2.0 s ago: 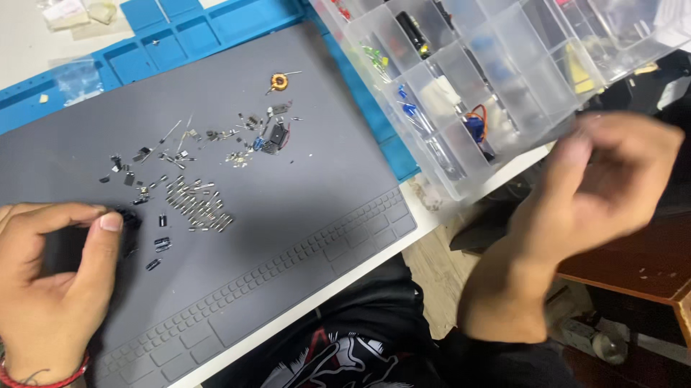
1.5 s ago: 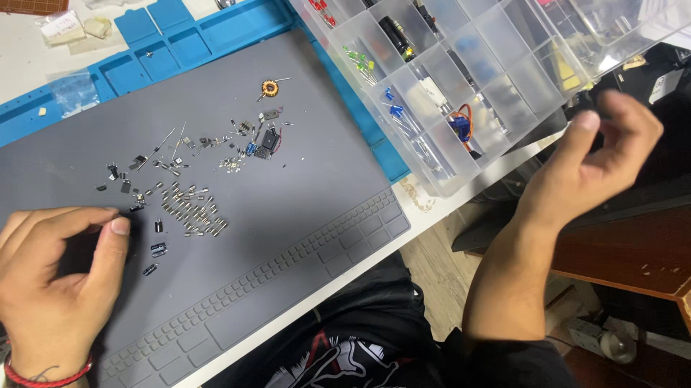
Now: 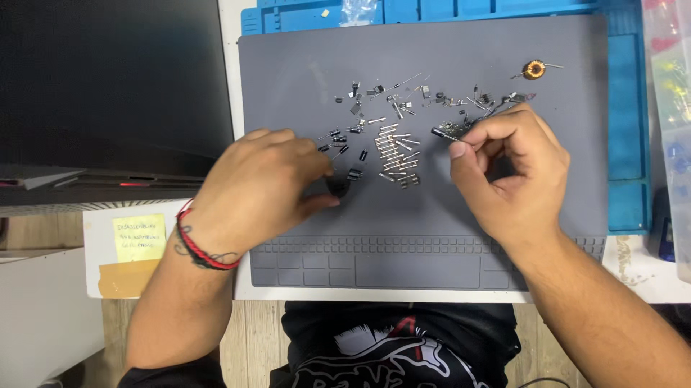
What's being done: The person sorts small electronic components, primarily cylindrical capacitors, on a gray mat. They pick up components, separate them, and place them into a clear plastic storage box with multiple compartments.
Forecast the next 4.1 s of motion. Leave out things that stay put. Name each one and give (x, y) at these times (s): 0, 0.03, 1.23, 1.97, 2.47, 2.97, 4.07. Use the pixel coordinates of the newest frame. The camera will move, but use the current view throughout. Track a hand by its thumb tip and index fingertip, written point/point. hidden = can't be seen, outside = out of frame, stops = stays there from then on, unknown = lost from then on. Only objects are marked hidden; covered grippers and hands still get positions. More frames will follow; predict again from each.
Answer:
black capacitor with long leads: (439, 133) (437, 132) (431, 136) (417, 137) (452, 152) hidden hidden
black cylindrical capacitor: (355, 171) (355, 171) (357, 177) hidden hidden hidden (388, 182)
left hand: (335, 201)/(320, 180) (334, 203)/(321, 181) (352, 178)/(352, 176) (343, 167)/(342, 187) (331, 167)/(334, 192) (372, 188)/(370, 188) (378, 192)/(363, 190)
right hand: (457, 139)/(468, 150) (455, 140)/(467, 150) (454, 144)/(464, 154) (439, 146)/(449, 146) (475, 159)/(487, 170) outside (405, 204)/(404, 180)

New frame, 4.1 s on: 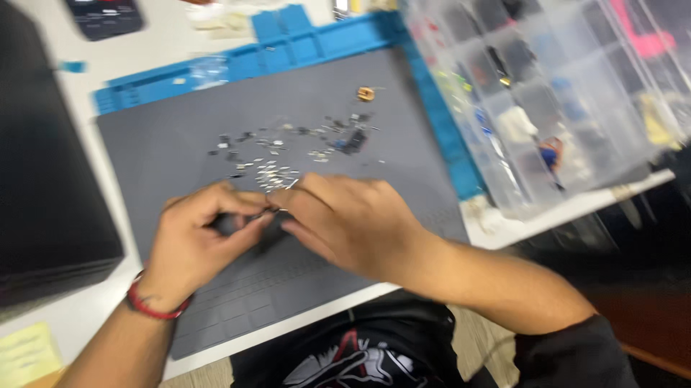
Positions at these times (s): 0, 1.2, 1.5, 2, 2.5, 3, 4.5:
black cylindrical capacitor: (270, 208) (252, 188) (259, 191) (267, 180) (275, 170) (279, 153) hidden
black cylindrical capacitor: (257, 192) (257, 192) (257, 192) (257, 192) (257, 192) (257, 192) (255, 206)
left hand: (269, 220)/(253, 222) (252, 196)/(249, 164) (256, 201)/(254, 177) (247, 199)/(255, 189) (238, 190)/(244, 178) (219, 178)/(223, 168) (256, 207)/(251, 203)
right hand: (288, 222)/(279, 202) (266, 185)/(259, 185) (267, 184)/(265, 186) (266, 188)/(266, 188) (286, 163)/(287, 164) (290, 153)/(291, 156) outside

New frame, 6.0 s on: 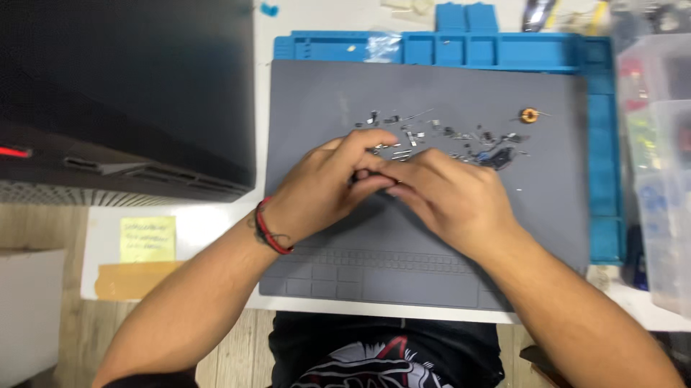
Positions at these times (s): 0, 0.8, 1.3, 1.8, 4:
black cylindrical capacitor: (391, 181) (482, 118) (507, 105) (501, 106) hidden
left hand: (388, 183)/(390, 143) (353, 185)/(329, 168) (345, 177)/(327, 186) (324, 163)/(340, 179) (364, 175)/(372, 171)
right hand: (391, 184)/(384, 163) (484, 121)/(494, 117) (509, 109)/(522, 105) (502, 111)/(513, 108) outside

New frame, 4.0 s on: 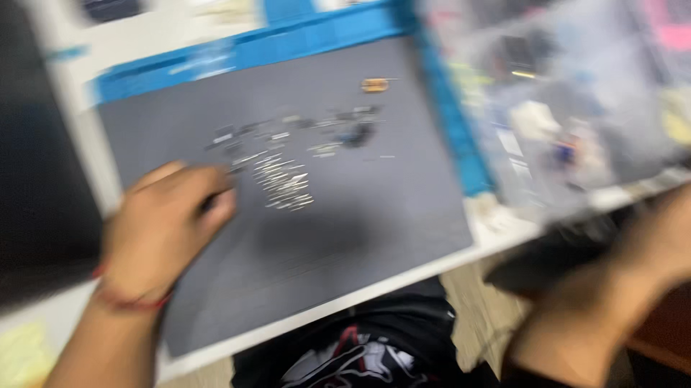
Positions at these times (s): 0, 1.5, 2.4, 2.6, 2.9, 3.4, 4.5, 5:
black cylindrical capacitor: hidden (238, 194) (253, 187) (252, 183) (251, 192) (255, 186) (243, 214) (240, 213)
left hand: (224, 195)/(229, 188) (237, 202)/(216, 204) (238, 196)/(238, 179) (229, 192)/(229, 176) (183, 177)/(182, 174) (190, 205)/(195, 196) (187, 199)/(193, 200) (198, 190)/(195, 190)
right hand: (683, 184)/(677, 171) (297, 241)/(292, 207) (241, 193)/(238, 182) (244, 187)/(245, 177) (247, 192)/(245, 185) (250, 188)/(247, 181) (239, 218)/(234, 212) (244, 219)/(240, 210)

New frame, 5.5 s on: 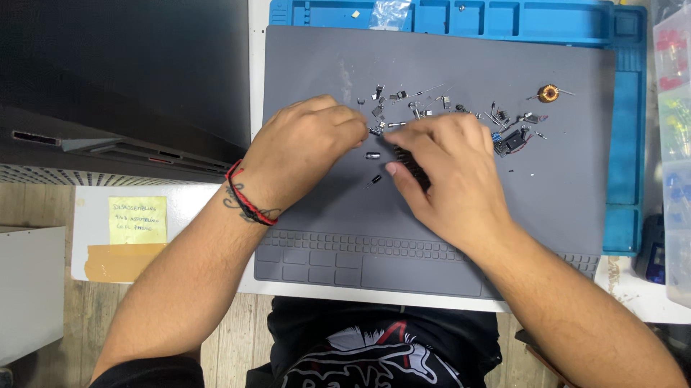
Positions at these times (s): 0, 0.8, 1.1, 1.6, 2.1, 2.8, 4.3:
black cylindrical capacitor: (365, 135) (369, 148) (367, 155) (363, 153) hidden hidden hidden
left hand: (353, 141)/(358, 140) (339, 144)/(345, 144) (325, 147)/(340, 152) (349, 152)/(362, 152) (352, 139)/(373, 141) (374, 162)/(366, 132) (407, 217)/(413, 143)
right hand: (393, 166)/(389, 140) (375, 167)/(370, 158) (379, 169)/(374, 159) (370, 184)/(367, 173) (415, 164)/(392, 169) outside (393, 201)/(394, 197)

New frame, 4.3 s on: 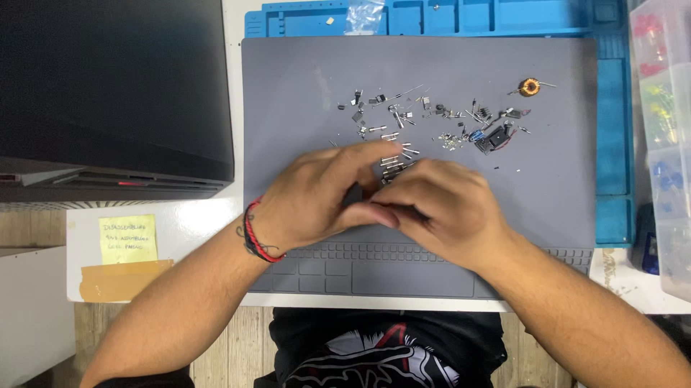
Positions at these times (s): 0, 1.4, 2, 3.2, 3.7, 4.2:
black cylindrical capacitor: hidden (360, 160) (368, 153) (395, 158) (445, 157) hidden
left hand: (391, 221)/(391, 147) (361, 168)/(357, 155) (370, 163)/(369, 148) (373, 157)/(371, 145) (366, 161)/(361, 153) (375, 154)/(374, 149)

